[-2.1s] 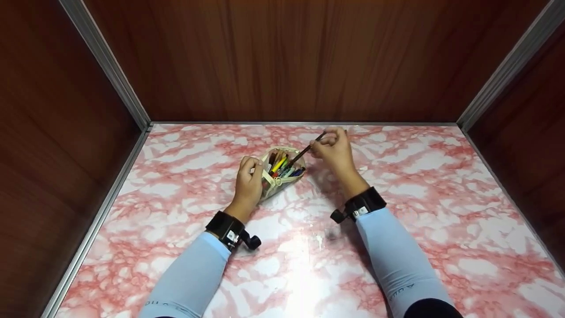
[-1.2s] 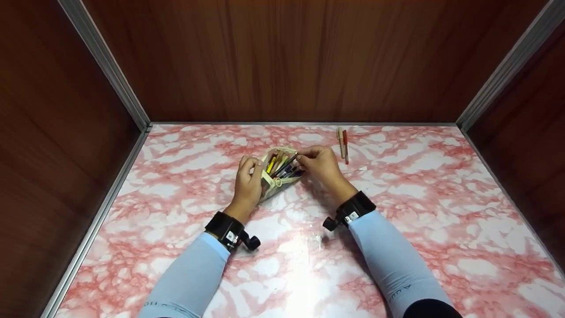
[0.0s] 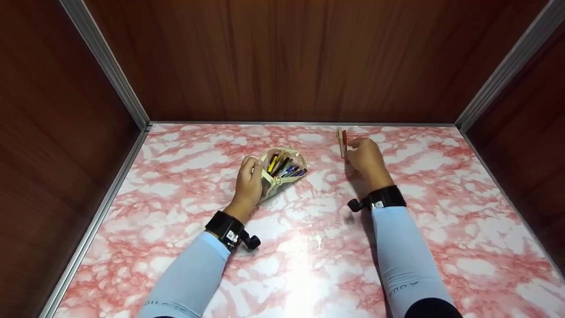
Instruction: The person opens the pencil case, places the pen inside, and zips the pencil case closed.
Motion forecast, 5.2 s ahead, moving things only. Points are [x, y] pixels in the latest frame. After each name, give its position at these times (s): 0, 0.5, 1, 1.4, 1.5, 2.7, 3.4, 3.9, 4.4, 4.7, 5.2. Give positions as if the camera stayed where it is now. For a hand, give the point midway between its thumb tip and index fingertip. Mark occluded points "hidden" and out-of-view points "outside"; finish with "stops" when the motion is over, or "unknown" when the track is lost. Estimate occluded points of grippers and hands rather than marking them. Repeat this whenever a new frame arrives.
red pen: [345, 146] [346, 146] [355, 146] [356, 164] [357, 169] [327, 145] [287, 160] [284, 164] [288, 168] stops
right hand: [351, 146] [348, 152] [358, 152] [364, 162] [364, 161] [334, 131] [300, 148] [299, 154] [299, 157] [322, 151] [334, 154]

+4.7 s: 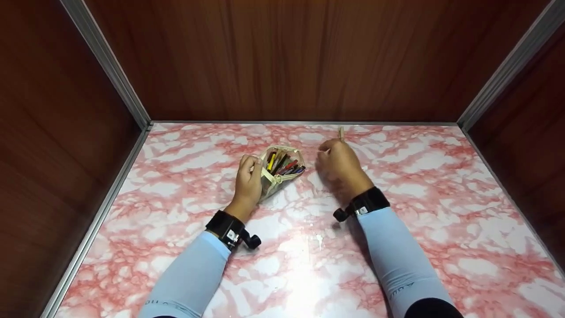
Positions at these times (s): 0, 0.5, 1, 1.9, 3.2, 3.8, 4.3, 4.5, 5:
beige pen: [342, 136] [341, 142] [343, 150] [348, 154] [293, 156] [281, 163] [284, 166] [286, 157] [286, 157]
right hand: [323, 150] [335, 153] [349, 154] [353, 139] [305, 143] [289, 159] [294, 171] [297, 176] [304, 160]

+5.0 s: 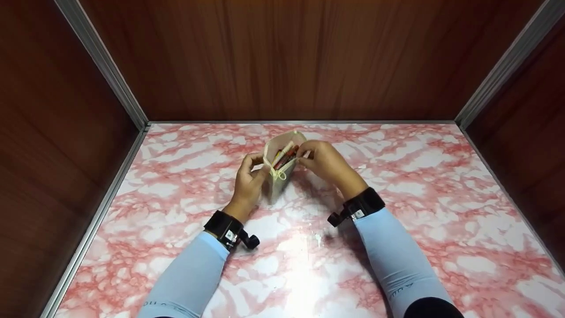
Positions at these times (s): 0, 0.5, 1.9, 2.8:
left hand: [274, 158] [284, 170] [278, 170] [274, 170]
right hand: [302, 159] [300, 153] [292, 153] [318, 118]

